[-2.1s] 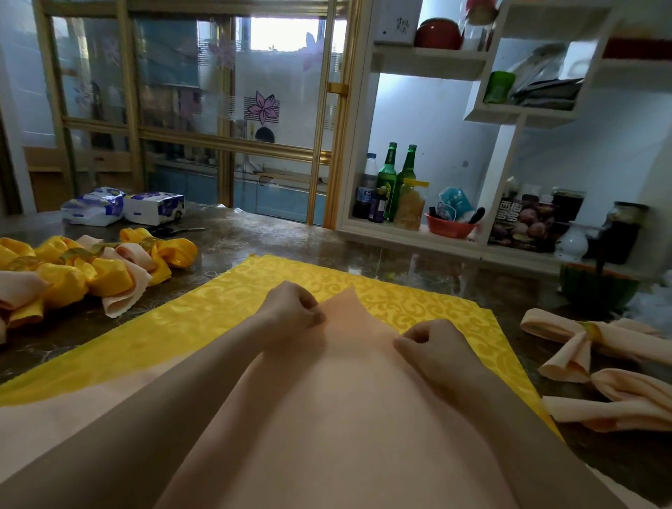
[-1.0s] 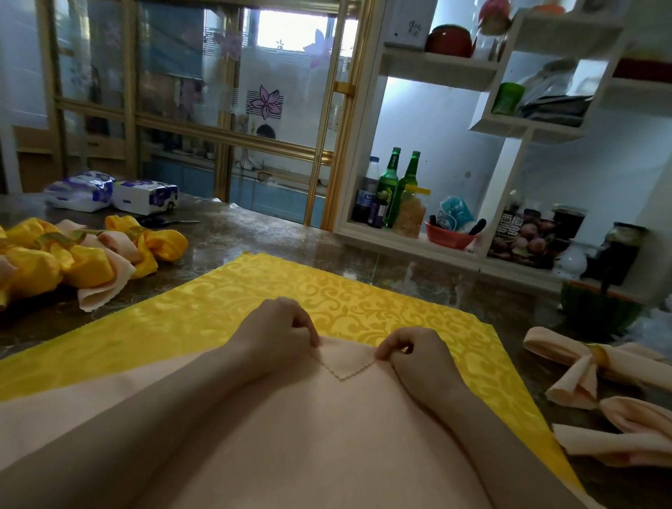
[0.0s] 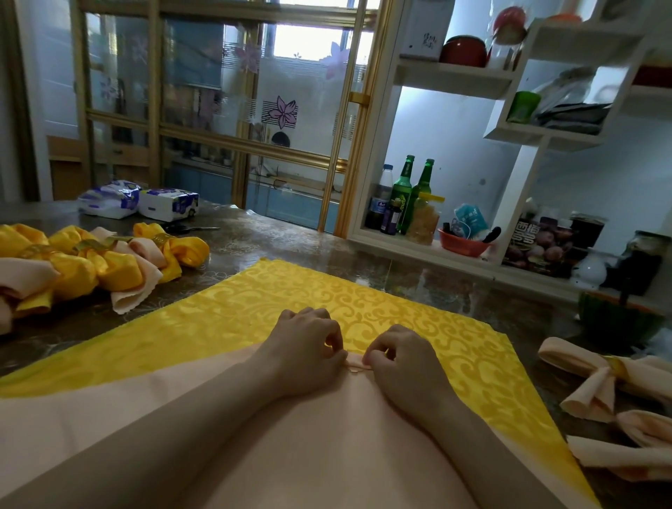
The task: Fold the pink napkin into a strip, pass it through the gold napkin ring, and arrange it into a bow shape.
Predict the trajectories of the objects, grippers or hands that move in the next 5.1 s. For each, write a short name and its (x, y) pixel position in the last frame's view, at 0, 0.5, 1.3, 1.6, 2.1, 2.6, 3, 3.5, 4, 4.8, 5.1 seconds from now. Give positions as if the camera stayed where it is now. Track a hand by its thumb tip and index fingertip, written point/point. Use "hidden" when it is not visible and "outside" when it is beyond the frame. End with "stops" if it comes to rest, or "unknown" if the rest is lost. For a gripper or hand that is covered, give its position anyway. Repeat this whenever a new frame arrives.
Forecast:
pink cloth napkin: (341, 436) (336, 440) (336, 448) (333, 447) (339, 458) (338, 462) (336, 469) (335, 469) (320, 487) (334, 490) (334, 492)
left hand: (351, 341)/(347, 339) (335, 341)/(347, 337) (344, 353)/(342, 351) (340, 350)/(342, 343) (335, 353)/(346, 349) (345, 359)/(346, 349) (343, 358)/(345, 358) (328, 358)/(337, 360) (324, 372)/(332, 369) (330, 378)/(331, 370) (318, 373)/(330, 364)
right hand: (368, 352)/(360, 362) (366, 358)/(361, 347) (362, 359)/(359, 368) (366, 370)/(367, 370) (376, 375)/(369, 370) (366, 375)/(362, 372) (362, 381)/(362, 372) (369, 379)/(361, 385) (366, 391)/(361, 379) (357, 387)/(361, 388) (383, 394)/(374, 388)

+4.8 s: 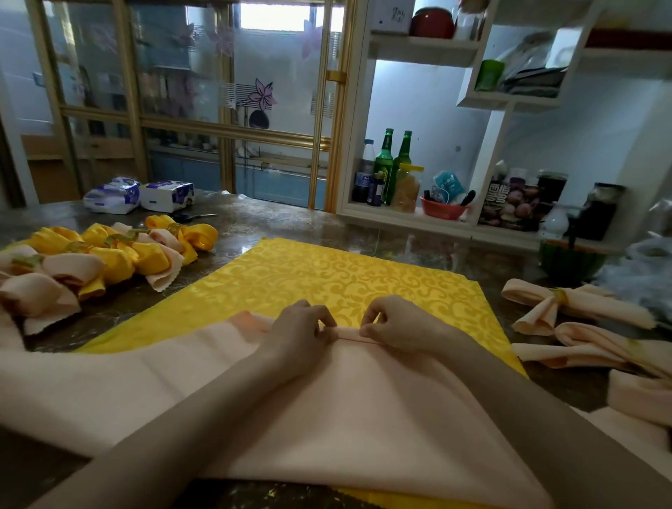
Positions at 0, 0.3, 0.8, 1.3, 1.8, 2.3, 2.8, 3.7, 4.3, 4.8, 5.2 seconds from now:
pink cloth napkin: (346, 399) (347, 400) (350, 409) (353, 409) (357, 416) (359, 414) (357, 423) (342, 413) (352, 409) (345, 418) (351, 417)
left hand: (336, 323)/(336, 318) (327, 319)/(335, 313) (340, 322)/(334, 327) (338, 334)/(345, 329) (351, 352)/(342, 354) (350, 349)/(359, 341) (362, 350)/(342, 356) (347, 341)/(348, 323) (345, 330)/(342, 305) (322, 354)/(333, 340) (317, 361)/(335, 356)
right hand: (357, 327)/(360, 328) (377, 330)/(370, 327) (374, 341)/(370, 345) (375, 347)/(369, 340) (378, 357)/(372, 355) (368, 360)/(369, 347) (360, 367)/(365, 360) (343, 359)/(340, 334) (367, 353)/(362, 353) (376, 376)/(364, 368) (374, 376)/(373, 376)

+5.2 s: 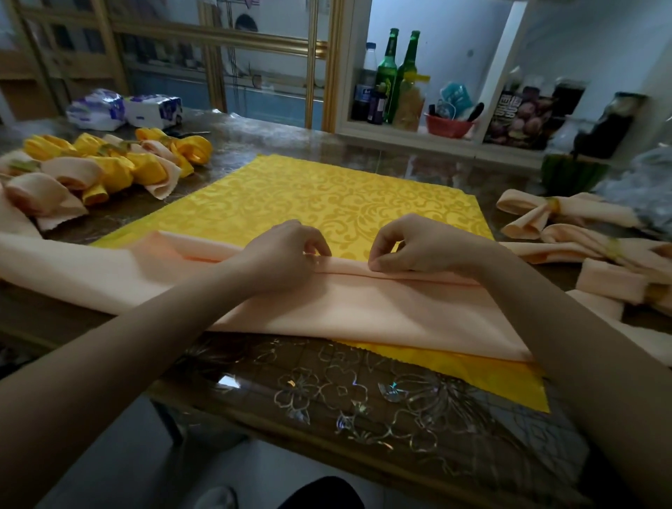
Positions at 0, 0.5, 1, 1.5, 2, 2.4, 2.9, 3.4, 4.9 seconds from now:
pink cloth napkin: (346, 299) (352, 299) (355, 307) (352, 302) (353, 283) (358, 284) (355, 274) (356, 286) (294, 286)
left hand: (316, 253)/(332, 251) (317, 254)/(326, 252) (333, 277)/(329, 274) (323, 263)/(325, 258) (331, 258)/(324, 262) (326, 269)/(317, 261) (324, 263)/(322, 254) (311, 275)/(331, 267) (394, 294)/(369, 284)
right hand: (368, 264)/(366, 265) (391, 271)/(383, 266) (380, 280)/(388, 285) (381, 284)/(381, 277) (385, 272)/(383, 275) (394, 288)/(399, 281) (407, 278)/(403, 269) (384, 269)/(394, 282) (498, 307)/(499, 307)

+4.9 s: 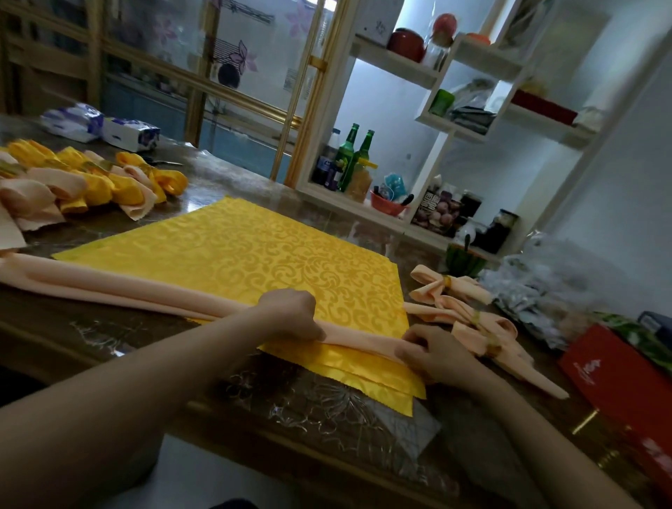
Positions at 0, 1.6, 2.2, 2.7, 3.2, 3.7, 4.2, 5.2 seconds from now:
pink cloth napkin: (247, 313) (280, 323) (297, 349) (291, 377) (344, 346) (393, 374) (380, 344) (317, 329)
gold napkin ring: (611, 459) (611, 459) (611, 459) (611, 459) (611, 459) (602, 446) (592, 432) (403, 367)
left hand: (324, 329)/(307, 319) (253, 305)/(238, 298) (280, 297)/(278, 305) (308, 375)/(272, 377) (377, 347)/(359, 340) (416, 361)/(403, 357) (401, 334)/(386, 320) (335, 362)/(353, 362)
right hand: (394, 347)/(395, 348) (287, 333)/(281, 317) (308, 300)/(296, 341) (307, 369)/(312, 374) (362, 342)/(362, 333) (583, 431)/(603, 409) (577, 436)/(579, 398) (396, 358)/(403, 334)

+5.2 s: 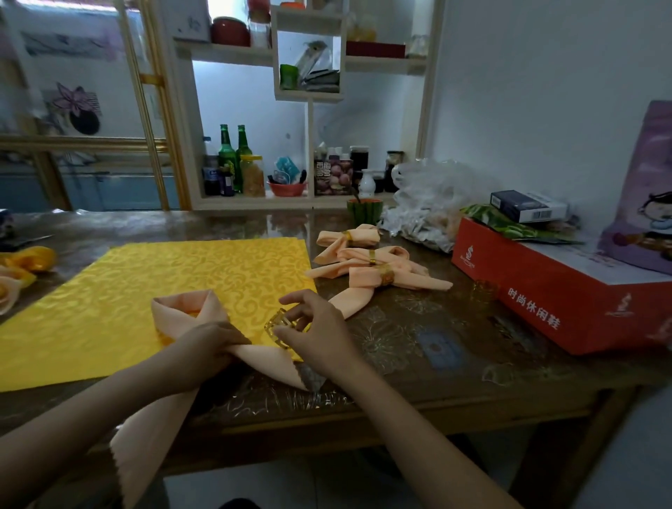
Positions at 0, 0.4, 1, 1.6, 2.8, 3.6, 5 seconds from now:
pink cloth napkin: (210, 331) (207, 324) (200, 334) (190, 333) (204, 350) (209, 348) (210, 320)
gold napkin ring: (280, 326) (257, 345) (250, 340) (237, 336) (195, 327) (196, 321) (224, 296)
left hand: (238, 350)/(257, 342) (242, 342)/(254, 334) (261, 353)/(264, 314) (252, 346)/(260, 310) (220, 336)/(221, 301) (213, 327)/(223, 299) (220, 292)/(219, 301)
right hand: (274, 322)/(277, 300) (270, 327)/(266, 297) (262, 342)/(256, 313) (265, 324)/(258, 314) (270, 299)/(282, 314) (225, 317)/(219, 321) (241, 299)/(232, 304)

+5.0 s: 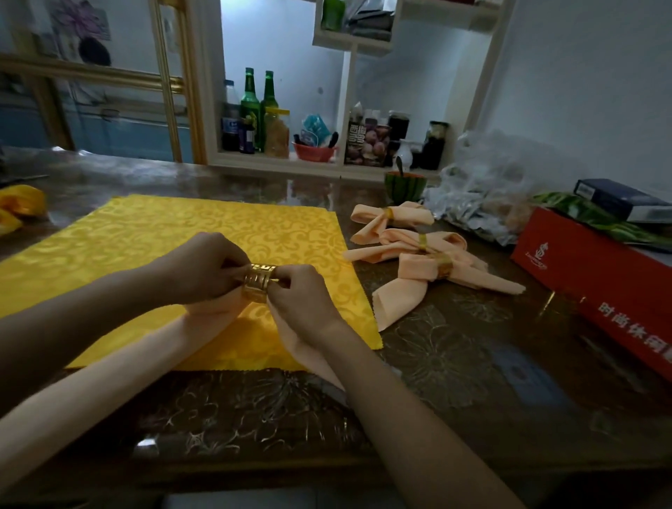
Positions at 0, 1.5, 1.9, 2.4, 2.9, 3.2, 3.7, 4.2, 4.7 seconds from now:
pink cloth napkin: (231, 304) (284, 293) (280, 275) (240, 272) (233, 288) (221, 271) (127, 235) outside outside
gold napkin ring: (259, 281) (259, 268) (253, 265) (255, 262) (218, 284) (205, 260) (112, 219) outside outside
left hand: (245, 270)/(243, 280) (278, 297)/(292, 258) (272, 287)/(280, 237) (232, 259)/(222, 284) (191, 266)/(183, 289) (184, 240)/(173, 261) (99, 231)/(94, 210) outside outside
right hand: (272, 281)/(259, 286) (273, 267)/(273, 281) (279, 245)/(272, 261) (279, 241)/(269, 253) (257, 279)/(261, 263) (242, 270)/(227, 278) (129, 232)/(119, 251) outside outside

